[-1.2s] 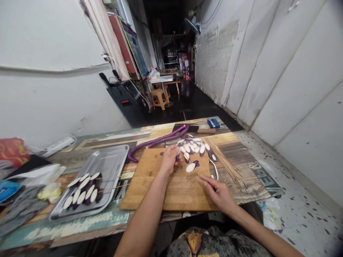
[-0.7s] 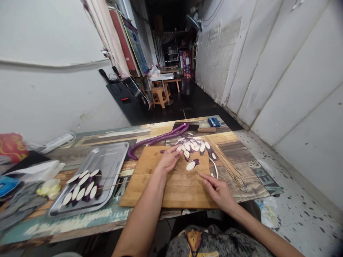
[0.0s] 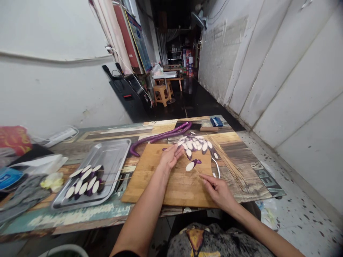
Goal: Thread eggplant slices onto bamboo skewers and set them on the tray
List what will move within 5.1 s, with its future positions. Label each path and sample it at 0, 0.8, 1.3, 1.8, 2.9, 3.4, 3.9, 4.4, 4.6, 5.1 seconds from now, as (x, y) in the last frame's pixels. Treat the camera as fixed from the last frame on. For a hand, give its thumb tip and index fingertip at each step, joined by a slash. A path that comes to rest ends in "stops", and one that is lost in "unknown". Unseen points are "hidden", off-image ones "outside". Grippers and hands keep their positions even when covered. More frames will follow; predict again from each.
bamboo skewer: (197, 171) (197, 170) (197, 169) (195, 167) (207, 162) (200, 172) stops
oval eggplant slice: (190, 166) (191, 165) (190, 164) (189, 161) (201, 154) (193, 167) stops
oval eggplant slice: (180, 146) (181, 146) (182, 145) (183, 145) (202, 147) (193, 159) stops
oval eggplant slice: (189, 153) (189, 153) (189, 153) (189, 153) (189, 153) (182, 148) stops
left hand: (178, 145)/(178, 145) (178, 146)/(179, 145) (179, 146)/(180, 146) (180, 147)/(180, 146) (192, 157)/(190, 152) (182, 147)/(181, 146) stops
right hand: (204, 181)/(198, 176) (205, 180)/(199, 175) (203, 178)/(197, 174) (202, 176)/(195, 171) (212, 170)/(207, 165) (207, 183)/(201, 178) stops

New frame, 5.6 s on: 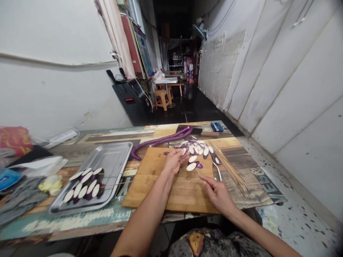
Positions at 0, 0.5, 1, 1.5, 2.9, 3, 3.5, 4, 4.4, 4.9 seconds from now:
bamboo skewer: (198, 173) (194, 162) (193, 163) (193, 165) (204, 166) (204, 166) (201, 167) (197, 173) stops
oval eggplant slice: (192, 166) (189, 157) (189, 159) (188, 161) (201, 161) (201, 161) (199, 162) (194, 171) (196, 173) (196, 173)
oval eggplant slice: (193, 158) (191, 149) (189, 151) (190, 153) (204, 153) (204, 153) (201, 154) (195, 162) (197, 164) (197, 165)
oval eggplant slice: (183, 151) (184, 149) (182, 147) (182, 149) (198, 151) (198, 151) (194, 153) (188, 161) (191, 163) (190, 164)
oval eggplant slice: hidden hidden hidden hidden (186, 158) (185, 159) (179, 153) (181, 150) (179, 147) (182, 148)
left hand: (184, 150)/(183, 151) (188, 148)/(190, 148) (192, 153)/(193, 154) (188, 147)/(191, 150) (190, 160)/(189, 156) (188, 162)/(189, 157) (185, 155)/(184, 152) (187, 152)/(184, 149) (180, 149)/(180, 146) (179, 151)/(179, 150)
right hand: (204, 183)/(198, 177) (200, 173)/(195, 167) (197, 172)/(192, 167) (197, 173)/(192, 168) (209, 174)/(204, 169) (209, 175)/(204, 169) (207, 176)/(202, 171) (205, 183)/(199, 179) (209, 185)/(202, 181) (208, 185)/(201, 182)

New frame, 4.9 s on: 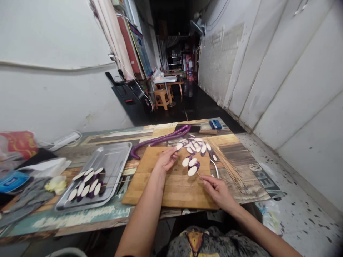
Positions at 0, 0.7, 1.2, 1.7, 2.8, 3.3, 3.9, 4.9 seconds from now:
bamboo skewer: (195, 173) (195, 172) (195, 172) (195, 172) (195, 167) (211, 159) (212, 162) (204, 169)
oval eggplant slice: (192, 171) (192, 170) (192, 170) (192, 170) (192, 165) (211, 156) (211, 160) (201, 167)
oval eggplant slice: (193, 162) (192, 161) (192, 161) (193, 161) (193, 157) (212, 149) (213, 153) (202, 158)
oval eggplant slice: (186, 162) (185, 162) (186, 161) (186, 161) (186, 156) (205, 148) (206, 151) (195, 157)
oval eggplant slice: (179, 146) (179, 146) (180, 146) (181, 147) (187, 149) (207, 140) (207, 144) (195, 149)
oval eggplant slice: hidden hidden hidden hidden hidden hidden (191, 159) (172, 149)
left hand: (176, 149)/(176, 148) (177, 149)/(177, 148) (177, 149)/(178, 148) (179, 150)/(179, 149) (185, 152)/(184, 153) (192, 157)/(193, 154) (195, 159)/(194, 161) (172, 148)/(172, 144)
right hand: (204, 181)/(198, 179) (204, 181)/(197, 177) (204, 181)/(197, 177) (204, 181)/(198, 177) (202, 177)/(197, 173) (218, 169)/(214, 164) (219, 172)/(214, 168) (212, 179)/(207, 175)

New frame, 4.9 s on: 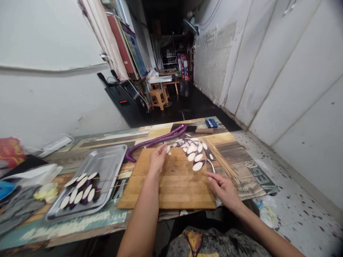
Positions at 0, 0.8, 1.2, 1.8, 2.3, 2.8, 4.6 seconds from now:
bamboo skewer: (200, 168) (192, 172) (191, 173) (191, 172) (191, 172) (190, 171) (138, 156)
oval eggplant slice: (198, 166) (189, 171) (188, 171) (188, 170) (188, 170) (188, 170) (132, 156)
oval eggplant slice: (199, 158) (189, 162) (188, 162) (188, 162) (188, 162) (188, 161) (126, 151)
oval eggplant slice: (191, 157) (182, 163) (181, 163) (181, 162) (181, 162) (181, 161) (118, 154)
oval eggplant slice: (191, 148) (181, 154) (180, 154) (180, 154) (180, 154) (180, 154) (113, 149)
oval eggplant slice: (168, 149) (172, 147) (173, 148) (174, 147) (174, 147) (174, 147) (106, 152)
left hand: (168, 149)/(168, 144) (172, 148)/(171, 146) (174, 149)/(172, 148) stops
right hand: (209, 178)/(204, 175) (201, 182)/(195, 179) (199, 181)/(194, 178) (199, 181)/(194, 178) (200, 182)/(194, 178) (200, 181)/(194, 177) (145, 161)/(146, 162)

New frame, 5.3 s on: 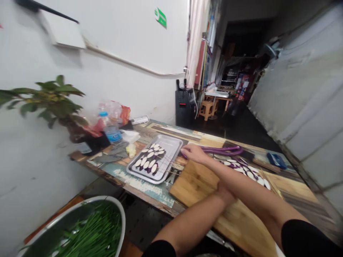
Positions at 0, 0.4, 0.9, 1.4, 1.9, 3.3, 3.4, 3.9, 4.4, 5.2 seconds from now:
bamboo skewer: hidden hidden (297, 223) (296, 206) (258, 207) (256, 208) (256, 208) (255, 208) (256, 209) (255, 207)
right hand: (182, 150)/(182, 152) (309, 208)/(306, 211) (303, 221)/(298, 224) (303, 230)/(295, 222) (269, 225)/(256, 206) (258, 215)/(250, 204) (258, 215)/(250, 204) (259, 216)/(250, 204) (259, 215)/(250, 204) (257, 212)/(248, 201)

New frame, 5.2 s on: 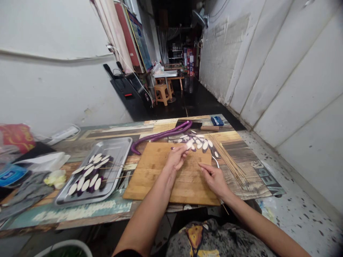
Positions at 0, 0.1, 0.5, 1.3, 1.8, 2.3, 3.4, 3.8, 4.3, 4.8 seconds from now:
bamboo skewer: (201, 166) (201, 166) (200, 163) (214, 165) (213, 167) (206, 171) (206, 170) (205, 169) (202, 164) (221, 159)
oval eggplant slice: (189, 145) (189, 145) (189, 145) (210, 157) (208, 160) (201, 163) (201, 162) (199, 160) (198, 155) (217, 151)
oval eggplant slice: hidden hidden hidden (191, 144) (191, 149) (187, 144) (189, 145) (189, 145) (191, 147) (212, 148)
left hand: (188, 146)/(188, 146) (188, 146)/(188, 146) (190, 147)/(189, 147) (189, 150)/(194, 144) (193, 148)/(193, 146) (187, 145)/(187, 144) (188, 146)/(189, 145) (189, 146)/(189, 144) (192, 147)/(192, 146) (195, 148)/(195, 146)
right hand: (202, 169)/(197, 164) (202, 168)/(197, 163) (201, 165)/(196, 160) (212, 161)/(212, 167) (210, 165)/(206, 168) (205, 170)/(200, 170) (204, 169)/(200, 169) (202, 166)/(197, 167) (201, 162)/(196, 162) (218, 157)/(214, 158)

